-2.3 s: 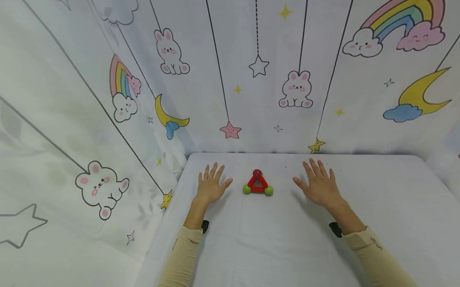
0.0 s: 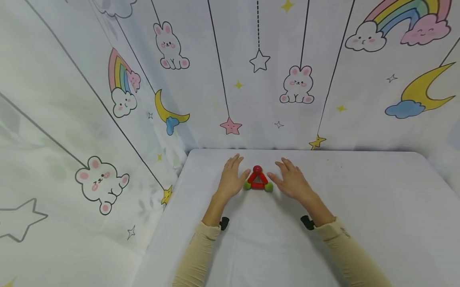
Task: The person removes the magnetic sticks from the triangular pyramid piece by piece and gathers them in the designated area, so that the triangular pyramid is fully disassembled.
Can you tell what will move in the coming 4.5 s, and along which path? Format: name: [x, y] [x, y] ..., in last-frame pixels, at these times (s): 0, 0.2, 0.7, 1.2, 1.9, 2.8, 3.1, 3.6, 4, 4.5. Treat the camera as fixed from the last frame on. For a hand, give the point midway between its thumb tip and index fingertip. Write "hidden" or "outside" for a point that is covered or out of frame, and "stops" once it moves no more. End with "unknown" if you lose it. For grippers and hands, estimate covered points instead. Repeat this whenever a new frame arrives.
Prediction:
red magnetic ball: [257, 169] [257, 169] [257, 169] [256, 169] [255, 168] [245, 166] [242, 168] [238, 172] [237, 175] [238, 178]
left hand: [247, 164] [251, 163] [256, 165] [260, 166] [257, 165] [245, 163] [241, 164] [238, 167] [240, 172] [240, 175]
right hand: [275, 169] [272, 169] [267, 173] [262, 174] [263, 174] [275, 169] [281, 167] [287, 168] [289, 174] [289, 175]

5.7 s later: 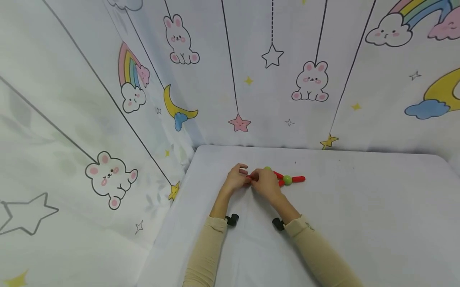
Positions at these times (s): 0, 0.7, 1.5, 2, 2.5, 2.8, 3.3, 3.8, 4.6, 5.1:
red magnetic ball: [248, 179] [250, 179] [248, 173] [244, 171] [239, 167] [236, 165] [234, 162] stops
left hand: [251, 174] [254, 175] [248, 169] [243, 167] [238, 163] [235, 162] [233, 160] [232, 160] [237, 161] [256, 172]
right hand: [253, 179] [255, 181] [260, 180] [259, 180] [259, 181] [259, 181] [259, 181] [260, 180] [270, 177] [272, 185]

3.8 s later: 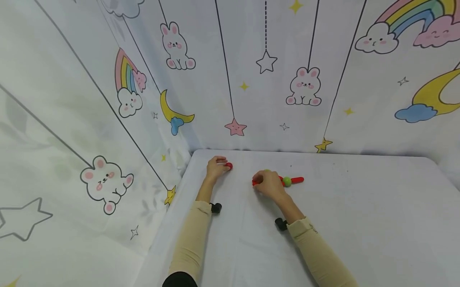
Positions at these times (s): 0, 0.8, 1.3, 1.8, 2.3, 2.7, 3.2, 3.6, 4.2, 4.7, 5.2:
red and green magnetic pyramid frame: [280, 180] [270, 183] [269, 182] stops
left hand: [229, 163] [233, 164] [251, 175] [256, 177] [258, 177] [259, 179] [257, 179] [257, 179] [251, 176] [254, 178] [245, 174]
right hand: [256, 183] [266, 180] [268, 188] stops

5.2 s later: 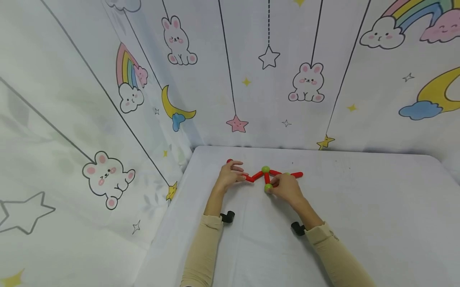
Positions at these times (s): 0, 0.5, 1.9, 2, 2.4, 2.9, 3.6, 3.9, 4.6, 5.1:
red magnetic stick: [248, 179] [237, 176] [224, 170] stops
red magnetic stick: hidden hidden [270, 201] [266, 200] [266, 200] [263, 201] [262, 199] [263, 198] [260, 192] [258, 188]
left hand: [246, 171] [233, 169] [219, 164] [218, 163] [217, 164] [225, 164] [260, 188] [262, 190] [256, 184] [251, 179]

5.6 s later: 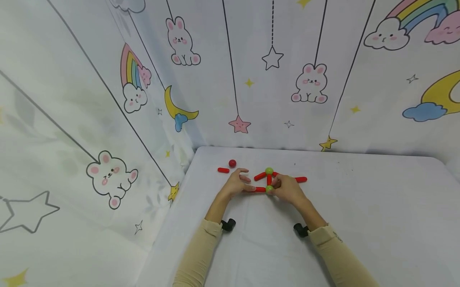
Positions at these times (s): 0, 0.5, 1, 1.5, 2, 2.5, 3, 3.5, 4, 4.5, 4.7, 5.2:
red magnetic stick: [260, 189] [245, 179] [230, 174] [222, 174] [221, 176] stops
left hand: [253, 179] [239, 173] [224, 169] [217, 169] [215, 169] [216, 170] [224, 168] [257, 180] [265, 181] stops
right hand: [272, 190] [272, 190] [272, 189] [273, 190] [273, 190] [272, 186] [274, 182] [270, 177] [269, 179] [265, 182] stops

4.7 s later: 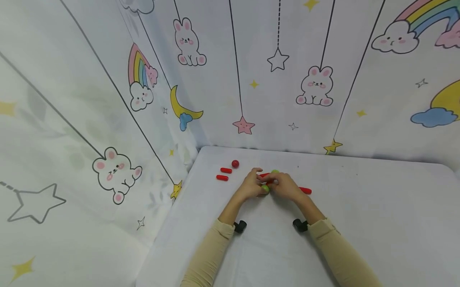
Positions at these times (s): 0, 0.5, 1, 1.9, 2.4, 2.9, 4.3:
red and green magnetic pyramid frame: [272, 179] [273, 179] [275, 179] [275, 185] [274, 185] [273, 186] [283, 183]
green magnetic ball: [265, 188] [265, 188] [260, 182] [254, 168] [252, 163] stops
left hand: [266, 180] [266, 181] [260, 176] [253, 163] [251, 160] [252, 159] [274, 180]
right hand: [267, 183] [268, 184] [270, 185] [270, 182] [269, 182] [270, 183] [289, 192]

